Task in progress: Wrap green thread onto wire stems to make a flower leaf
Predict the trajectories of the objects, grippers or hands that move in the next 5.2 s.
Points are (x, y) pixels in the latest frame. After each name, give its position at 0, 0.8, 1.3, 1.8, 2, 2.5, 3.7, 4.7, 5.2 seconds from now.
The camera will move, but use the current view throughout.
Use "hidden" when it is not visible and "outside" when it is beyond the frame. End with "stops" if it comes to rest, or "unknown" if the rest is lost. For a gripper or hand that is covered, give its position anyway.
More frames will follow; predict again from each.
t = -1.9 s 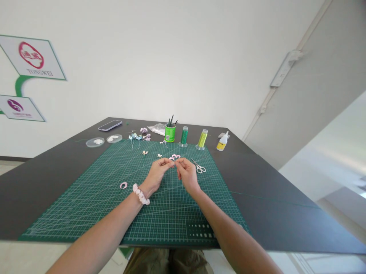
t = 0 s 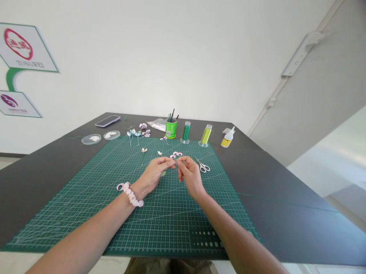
green thread-wrapped leaf on wire stem: (164, 174) (164, 174) (164, 174) (174, 163) (174, 163) (175, 163) (161, 179) stops

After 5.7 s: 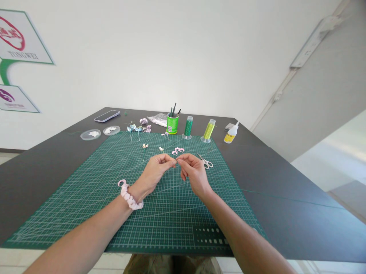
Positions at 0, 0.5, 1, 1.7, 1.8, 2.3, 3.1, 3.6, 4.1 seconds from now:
green thread-wrapped leaf on wire stem: (177, 160) (177, 161) (164, 177) (165, 178) (165, 178) (165, 177) (164, 176) (176, 160) (176, 161)

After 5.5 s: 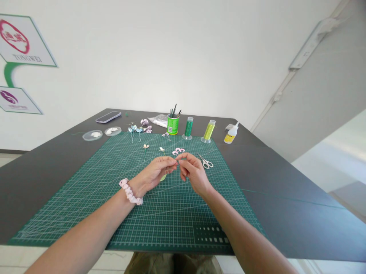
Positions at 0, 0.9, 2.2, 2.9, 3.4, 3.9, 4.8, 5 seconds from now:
green thread-wrapped leaf on wire stem: (164, 177) (165, 177) (177, 160) (176, 160) (177, 160) (177, 160) (164, 177) (163, 178)

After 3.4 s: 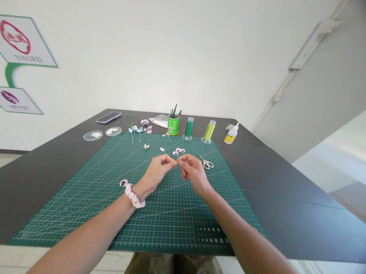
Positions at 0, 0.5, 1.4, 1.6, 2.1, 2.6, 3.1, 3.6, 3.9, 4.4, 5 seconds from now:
green thread-wrapped leaf on wire stem: (177, 161) (177, 161) (164, 178) (164, 178) (164, 177) (164, 176) (163, 175) (163, 176) (163, 176) (177, 160) (177, 161)

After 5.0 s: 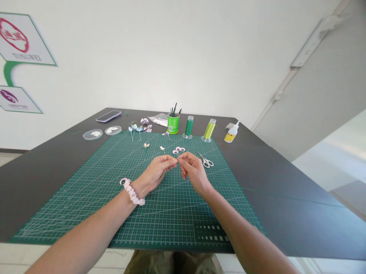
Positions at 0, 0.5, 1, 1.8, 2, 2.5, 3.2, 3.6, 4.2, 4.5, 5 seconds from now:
green thread-wrapped leaf on wire stem: (177, 159) (177, 159) (163, 175) (177, 159) (177, 159) (164, 175) stops

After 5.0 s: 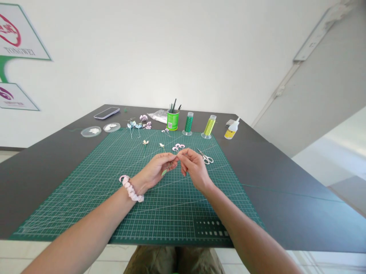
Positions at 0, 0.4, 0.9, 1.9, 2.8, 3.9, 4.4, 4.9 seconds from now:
green thread-wrapped leaf on wire stem: (164, 173) (165, 173) (165, 172) (178, 157) stops

